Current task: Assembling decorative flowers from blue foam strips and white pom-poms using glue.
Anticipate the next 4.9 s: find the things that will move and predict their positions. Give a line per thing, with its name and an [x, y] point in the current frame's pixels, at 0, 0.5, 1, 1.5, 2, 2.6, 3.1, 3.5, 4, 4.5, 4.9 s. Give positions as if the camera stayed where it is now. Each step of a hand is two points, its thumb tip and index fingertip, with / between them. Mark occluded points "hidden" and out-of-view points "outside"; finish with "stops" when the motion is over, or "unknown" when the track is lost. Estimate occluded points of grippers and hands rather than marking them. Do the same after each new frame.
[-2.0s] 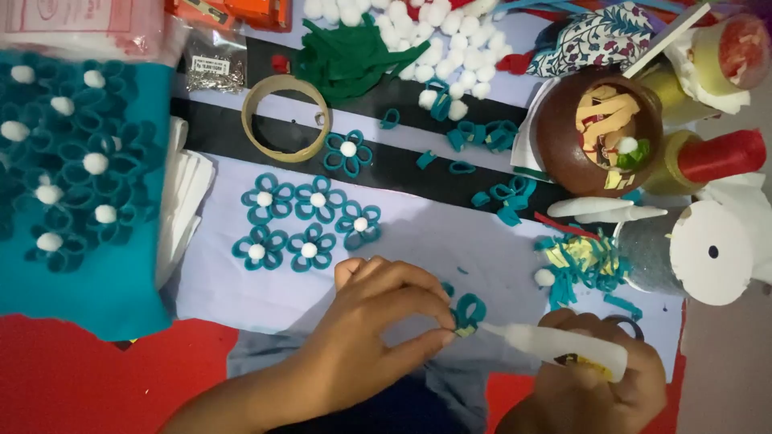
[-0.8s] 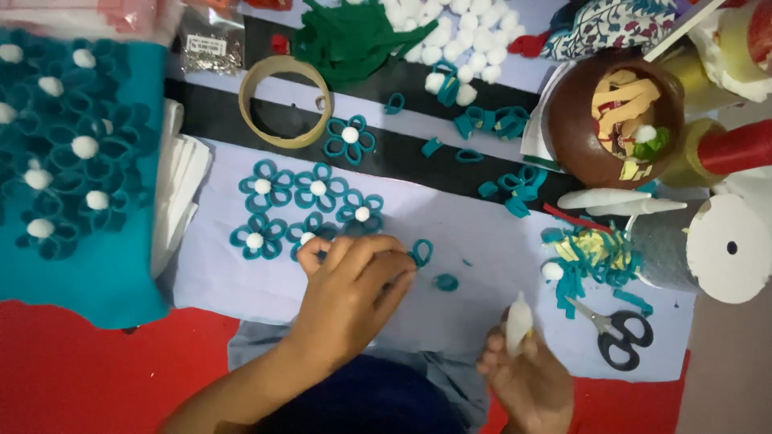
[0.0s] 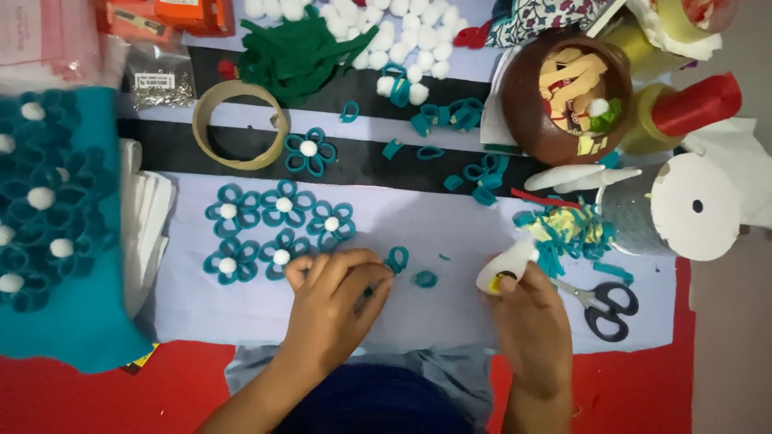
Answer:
small white glue bottle: [507, 268] [486, 238] stops
teal foam petal loop: [423, 278] [423, 278] [420, 274] [416, 265] [414, 264] [413, 263] [413, 263] [413, 265] [413, 263] stops
left hand: [389, 285]/[390, 274] [389, 281]/[388, 269] [391, 280]/[393, 271] [387, 278]/[393, 260] [389, 279]/[397, 261] [389, 279]/[397, 260] [389, 279]/[396, 258] [388, 275]/[394, 254] [388, 273]/[397, 251] [390, 277]/[395, 253] [392, 278]/[392, 246]
right hand: [509, 283]/[496, 261] [467, 267]/[505, 226] [422, 296]/[425, 282] [425, 290]/[422, 276] [421, 288]/[419, 275] [412, 291]/[419, 274] [412, 285]/[416, 271] [417, 292]/[430, 266] [418, 274]/[407, 257] [429, 283]/[417, 258] [483, 286]/[509, 280]

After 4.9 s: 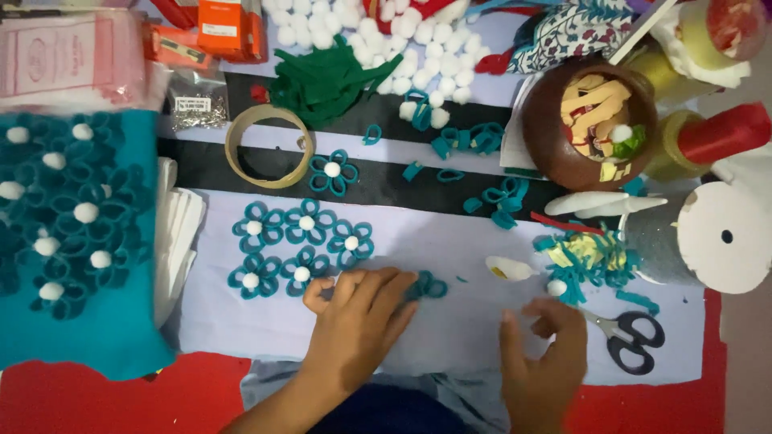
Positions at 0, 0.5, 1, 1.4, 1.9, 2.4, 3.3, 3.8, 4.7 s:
small white glue bottle: [509, 268] [509, 268] [509, 268] [517, 240] [543, 244] [534, 251] [523, 258] [517, 261] [517, 261]
teal foam petal loop: [449, 175] [449, 175] [449, 175] [449, 175] [449, 175] [449, 175] [472, 268] [491, 340] [441, 326]
left hand: [412, 307]/[413, 275] [418, 312]/[413, 274] [416, 315]/[415, 280] [407, 316]/[409, 286] [408, 315]/[411, 289] [406, 318]/[408, 294] [402, 320]/[405, 288] [393, 342]/[393, 313] [421, 344]/[425, 331]
right hand: [505, 318]/[532, 313] [492, 315]/[550, 270] [515, 212]/[501, 198] [515, 236]/[554, 231] [526, 257]/[531, 252] [510, 258]/[523, 237] [435, 191]/[437, 191] [496, 360]/[491, 343] [473, 357]/[493, 328]

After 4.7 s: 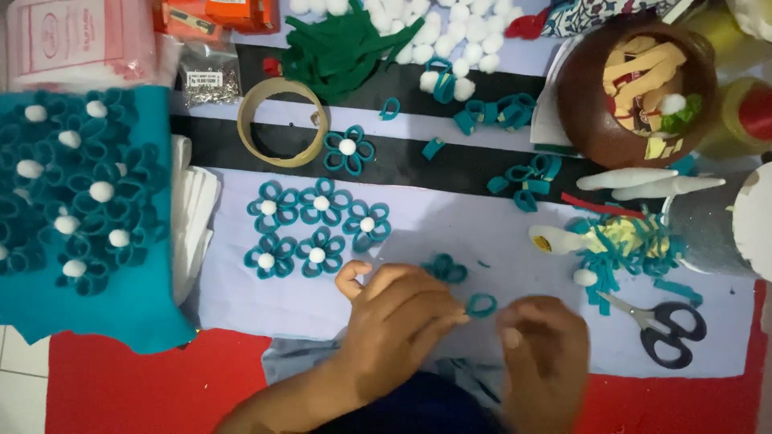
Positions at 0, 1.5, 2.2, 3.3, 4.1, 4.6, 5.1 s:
small white glue bottle: [558, 240] [558, 240] [558, 240] [592, 358] [577, 372] [588, 382] [605, 392]
teal foam petal loop: [443, 264] [443, 264] [451, 271] [448, 285] [453, 289] stops
teal foam petal loop: [456, 274] [456, 274] [470, 275] [471, 288] [476, 292] stops
teal foam petal loop: [480, 306] [459, 290] [466, 301] stops
left hand: [454, 323]/[460, 309] [447, 288]/[433, 266] [445, 302]/[442, 290] [442, 324]/[435, 310] [448, 329]/[441, 314] stops
right hand: [507, 338]/[530, 309] [461, 309]/[466, 288] [532, 266]/[599, 247] [587, 363]/[614, 341] [565, 380]/[559, 373] [576, 387]/[567, 381] [565, 392]/[585, 396]

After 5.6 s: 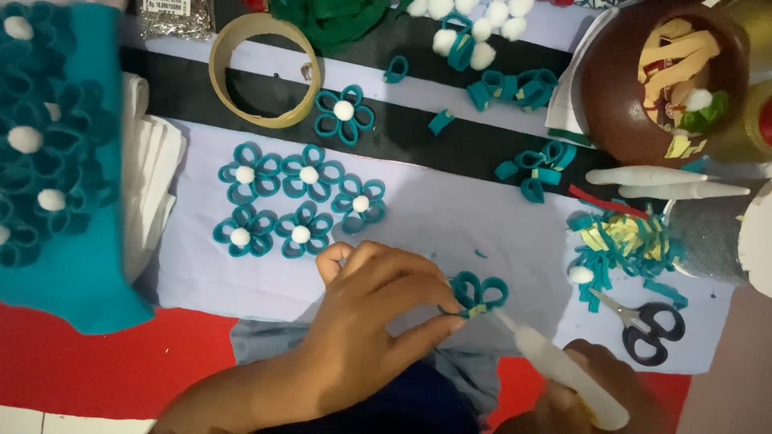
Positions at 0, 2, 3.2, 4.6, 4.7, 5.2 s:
small white glue bottle: [569, 375] [602, 357] [535, 265] stops
teal foam petal loop: [466, 288] [462, 286] [428, 249] [432, 254] stops
teal foam petal loop: [493, 292] [488, 289] [447, 248] [449, 256] stops
left hand: [457, 332]/[451, 313] [450, 325]/[444, 310] [425, 278]/[424, 269] stops
right hand: [540, 382]/[559, 375] [595, 369]/[604, 340] [503, 292]/[561, 266] [461, 295]/[460, 279] [459, 292]/[461, 277] [446, 295]/[462, 278]

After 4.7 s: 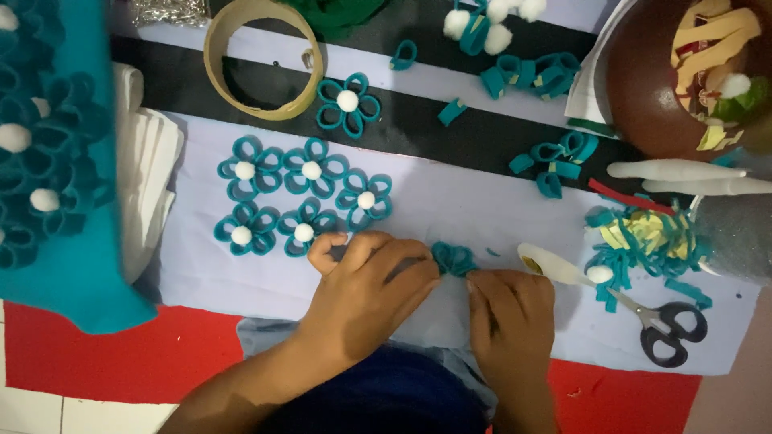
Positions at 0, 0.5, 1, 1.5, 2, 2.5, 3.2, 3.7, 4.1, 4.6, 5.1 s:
left hand: [429, 279]/[435, 273] [430, 279]/[436, 273] [429, 279]/[435, 274] [430, 281]/[436, 274] [428, 280]/[435, 274] [426, 285]/[435, 274] [419, 282]/[436, 273] [430, 283]/[436, 272] [428, 286]/[434, 280] [433, 296]/[439, 278] [440, 292]/[441, 264]
right hand: [469, 292]/[471, 277] [455, 295]/[471, 278] [456, 287]/[465, 267] [459, 298]/[482, 271] [474, 295]/[482, 280] [467, 289]/[466, 269] [464, 288]/[470, 263] [471, 301]/[479, 287] [451, 301]/[463, 285] [450, 297]/[473, 278] [460, 302]/[471, 283]

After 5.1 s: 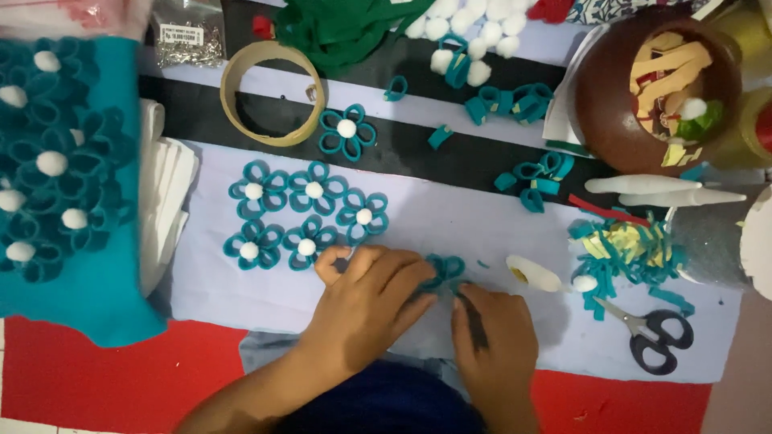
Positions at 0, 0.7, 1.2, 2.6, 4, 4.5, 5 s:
teal foam petal loop: [435, 268] [430, 260] [427, 261] [420, 267] [427, 269] [429, 275] [434, 276]
teal foam petal loop: [454, 266] [448, 259] [447, 261] [437, 270] [444, 275] [447, 282] [452, 282]
teal foam petal loop: [456, 287] [455, 279] [458, 281] [448, 287] [450, 297] [465, 309] [467, 343]
left hand: [432, 299]/[432, 273] [437, 287]/[443, 269] [436, 284]/[442, 268] [419, 309]/[419, 275] [415, 295]/[420, 270] [415, 295]/[420, 279] [451, 375]/[446, 337]
right hand: [453, 311]/[462, 292] [453, 301]/[458, 283] [462, 301]/[473, 287] [456, 298]/[455, 283] [456, 329]/[467, 309] [465, 333]/[470, 324] [463, 362]/[478, 356]

